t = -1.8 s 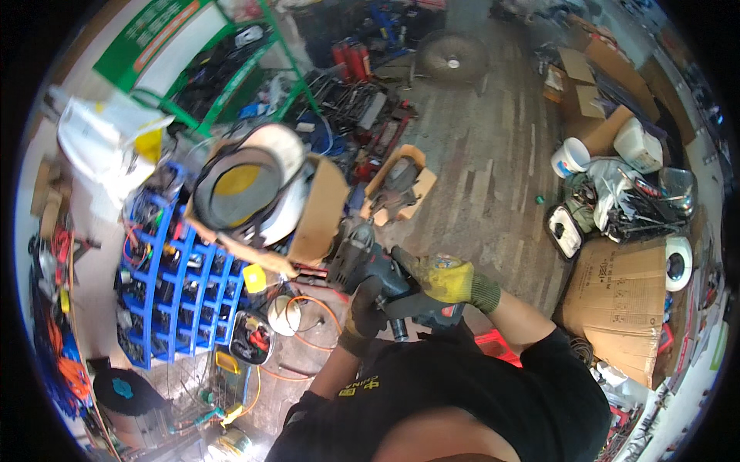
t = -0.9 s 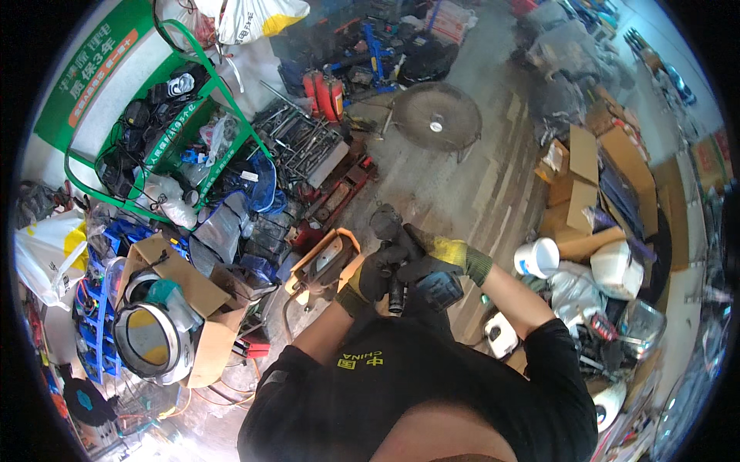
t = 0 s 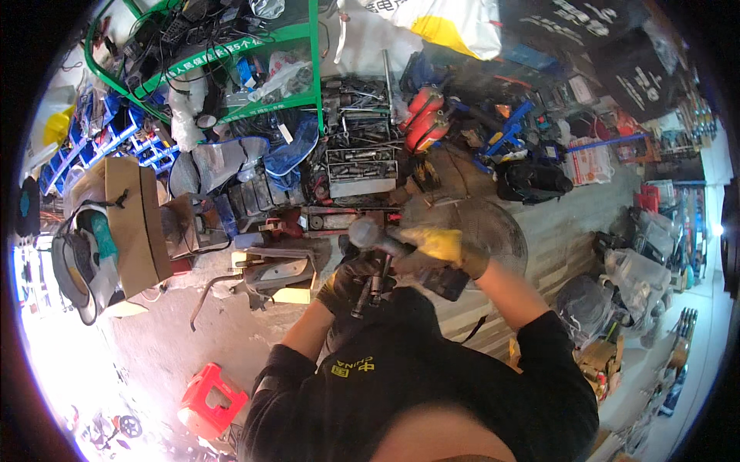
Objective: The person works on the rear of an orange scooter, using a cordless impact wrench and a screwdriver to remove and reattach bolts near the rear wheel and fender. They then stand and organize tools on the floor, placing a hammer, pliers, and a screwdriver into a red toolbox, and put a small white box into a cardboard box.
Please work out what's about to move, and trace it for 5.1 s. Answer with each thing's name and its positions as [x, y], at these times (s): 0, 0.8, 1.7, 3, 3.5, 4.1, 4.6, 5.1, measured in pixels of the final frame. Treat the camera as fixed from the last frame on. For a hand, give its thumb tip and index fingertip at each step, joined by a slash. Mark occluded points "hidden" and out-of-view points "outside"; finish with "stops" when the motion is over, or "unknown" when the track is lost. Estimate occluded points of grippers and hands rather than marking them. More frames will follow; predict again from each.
cordless impact wrench: [400, 249] [354, 146] [361, 135] hidden hidden hidden hidden hidden
bunch of metal sockets: [370, 291] [361, 223] [356, 161] hidden hidden hidden hidden hidden
left hand: [369, 268]/[383, 257] [356, 220]/[358, 211] [366, 168]/[357, 156] [301, 453]/[288, 432] outside [168, 457]/[166, 448] [148, 451]/[147, 445] [120, 444]/[121, 438]
right hand: [400, 269]/[392, 242] [364, 146]/[359, 142] [419, 197]/[411, 196] [329, 317]/[319, 339] [195, 389]/[204, 397] [136, 372]/[146, 373] [121, 418]/[124, 416] [112, 319]/[113, 317]

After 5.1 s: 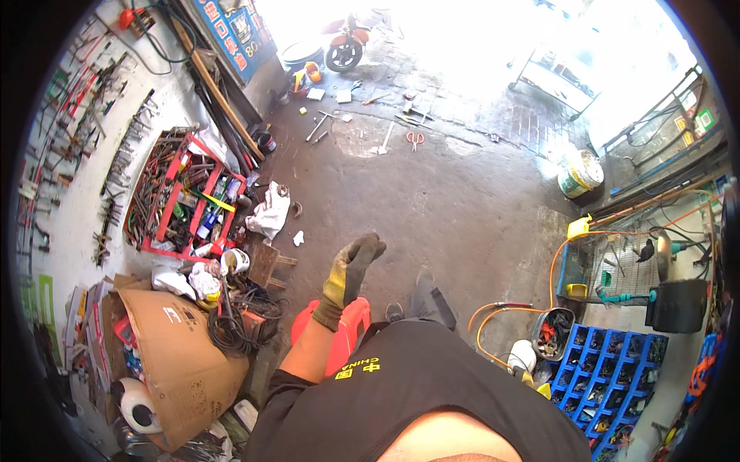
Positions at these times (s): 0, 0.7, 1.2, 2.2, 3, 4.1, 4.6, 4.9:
yellow-handled pliers: [406, 120] [406, 120] [406, 120] [406, 120] [408, 120] [359, 122] stops
short metal punch: hidden [321, 134] [321, 134] hidden [355, 126] [362, 118] [352, 118] [353, 117]
flat metal tire lever: [387, 136] [387, 136] [387, 136] [387, 136] [387, 136] [387, 136] [384, 138] [380, 104]
left hand: [369, 241]/[376, 239] [327, 104]/[331, 111] [326, 59]/[329, 67] [314, 157]/[309, 152] [357, 127]/[356, 129] [360, 118]/[365, 121] [348, 116]/[357, 121] [349, 114]/[359, 118]
right hand: [507, 368]/[507, 371] [454, 96]/[455, 107] [431, 109]/[434, 116] [419, 161]/[426, 157] [411, 126]/[412, 124] [383, 122]/[380, 123] [397, 134]/[397, 135] [389, 114]/[389, 117]

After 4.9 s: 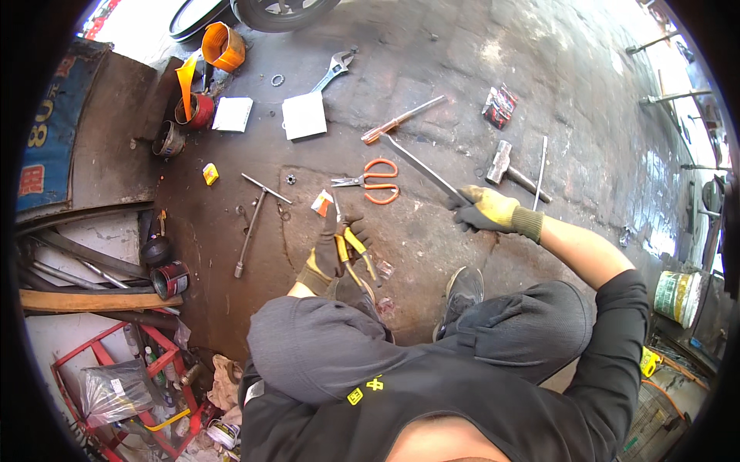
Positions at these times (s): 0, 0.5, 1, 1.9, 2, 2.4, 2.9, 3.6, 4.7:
orange-handled scissors: [373, 181] [370, 187] [348, 220] [294, 310] [298, 315] [307, 293] [360, 262] [364, 258] [342, 255]
yellow-handled pliers: [350, 246] [342, 257] [333, 250] [281, 308] [285, 313] [292, 291] [353, 263] hidden hidden
short metal punch: [338, 209] [322, 217] [307, 218] [247, 280] [252, 288] [268, 255] [344, 208] hidden hidden
flat metal tire lever: [425, 171] [328, 253] [322, 250] [260, 305] [266, 311] [275, 279] [334, 232] [349, 238] [307, 232]
adjustable wrench: [332, 73] [332, 73] [332, 73] [334, 69] [339, 69] [392, 103] [326, 206] [355, 201] [312, 220]
orange-handled screwdriver: [398, 121] [398, 121] [398, 121] [398, 121] [398, 121] [398, 121] [398, 121] [360, 221] [341, 258]
thin T-handle wrench: [541, 173] [541, 173] [541, 173] [541, 173] [541, 173] [541, 173] [541, 173] [541, 173] [496, 140]
left hand: [326, 209]/[359, 215] [339, 235]/[347, 225] [305, 230]/[337, 217] [266, 299]/[273, 278] [269, 304]/[277, 285] [281, 276]/[297, 254] [344, 236]/[371, 213] [355, 235]/[373, 232] [314, 233]/[336, 218]
right hand: [455, 218]/[450, 213] [380, 181]/[372, 163] [355, 220]/[342, 204] [331, 81]/[323, 78] [332, 84]/[332, 82] [390, 110]/[398, 105] [372, 175]/[378, 175] [387, 250]/[392, 234] [501, 163]/[497, 148]

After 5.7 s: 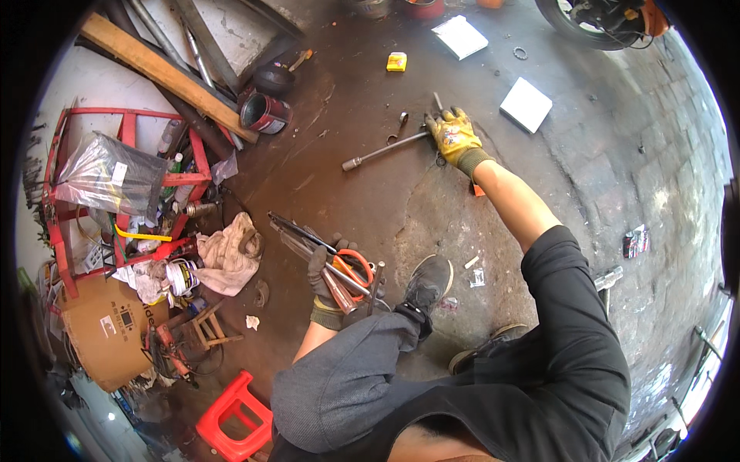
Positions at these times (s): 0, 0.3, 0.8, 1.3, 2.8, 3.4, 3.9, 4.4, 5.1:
orange-handled scissors: [350, 273] [370, 265] [476, 226] [505, 241] [518, 289] outside [162, 423] [152, 399] [51, 323]
flat metal tire lever: [304, 252] [328, 240] hidden hidden hidden hidden hidden hidden hidden
adjustable wrench: [310, 237] [336, 226] [488, 164] [518, 175] [486, 153] [145, 430] [160, 378] [159, 384] hidden
orange-handled screwdriver: [333, 286] [352, 275] [434, 216] [456, 229] [439, 310] outside [222, 448] [179, 430] [94, 354]
thin T-handle wrench: [347, 280] [379, 287] [562, 289] [602, 282] [645, 93] hidden hidden hidden hidden
T-handle socket wrench: [391, 148] [404, 160] [490, 192] [522, 194] [491, 192] outside [155, 393] [151, 384] hidden
small sledgehammer: [607, 285] [607, 285] [607, 285] [610, 283] [615, 273] [375, 328] [200, 273] hidden hidden
left hand: [317, 249]/[337, 238] [342, 240]/[364, 231] [473, 188]/[505, 184] [514, 199]/[533, 203] [496, 210]/[529, 212] [159, 456]/[165, 439] [160, 400]/[162, 379] [155, 392]/[160, 374] [55, 316]/[57, 300]
right hand: [438, 134]/[429, 118] [453, 173]/[454, 170] [510, 264]/[507, 254] [598, 284]/[597, 277] [624, 294]/[620, 296] [407, 353]/[408, 342] [213, 280]/[223, 281] [166, 221]/[173, 208] [256, 321]/[270, 312]

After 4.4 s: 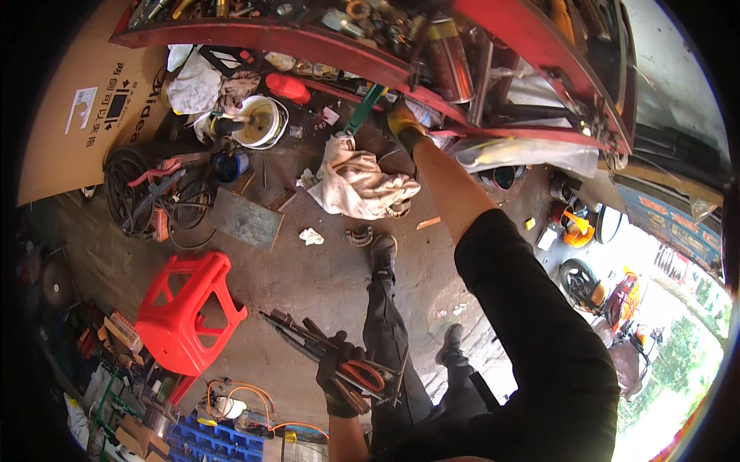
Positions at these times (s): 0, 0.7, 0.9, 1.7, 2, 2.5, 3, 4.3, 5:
orange-handled scissors: [360, 373] [487, 394] [614, 106] hidden hidden hidden hidden hidden hidden
orange-handled screwdriver: [347, 392] [429, 431] [579, 109] hidden hidden hidden hidden hidden hidden
small white box: [527, 277] [527, 277] [527, 277] [527, 277] [527, 277] [527, 277] [527, 277] [547, 267] [574, 317]
small white box: [546, 239] [546, 239] [546, 239] [546, 239] [546, 239] [546, 239] [546, 239] [550, 262] [575, 335]
left hand: [329, 358]/[342, 333] [441, 363]/[476, 302] outside/[610, 18] outside [582, 235]/[572, 198] [556, 345]/[552, 335] [524, 297]/[516, 300] [535, 277]/[527, 275] [553, 334]/[552, 327]
right hand: [377, 110]/[384, 100] [446, 310]/[440, 302] [487, 289]/[480, 289] [513, 350]/[511, 336] [539, 328]/[527, 327] [534, 328]/[531, 330] [521, 270]/[512, 289] [549, 270]/[540, 262] [569, 341]/[563, 330]

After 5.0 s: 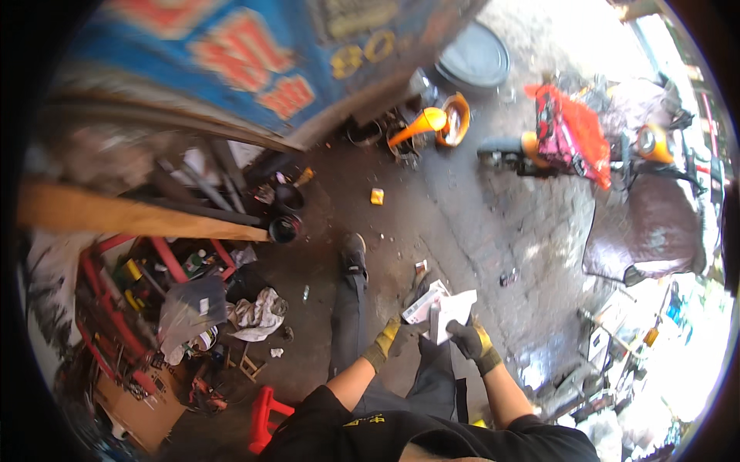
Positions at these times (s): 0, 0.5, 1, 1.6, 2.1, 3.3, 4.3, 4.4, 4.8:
small white box: [423, 303] [371, 406] outside outside outside outside outside outside outside
small white box: [453, 315] [406, 431] outside outside outside outside outside stops
left hand: [425, 330]/[429, 316] [399, 431]/[377, 398] outside outside outside outside outside outside outside
right hand: [452, 326]/[448, 308] [415, 438]/[389, 423] outside outside outside outside outside stops

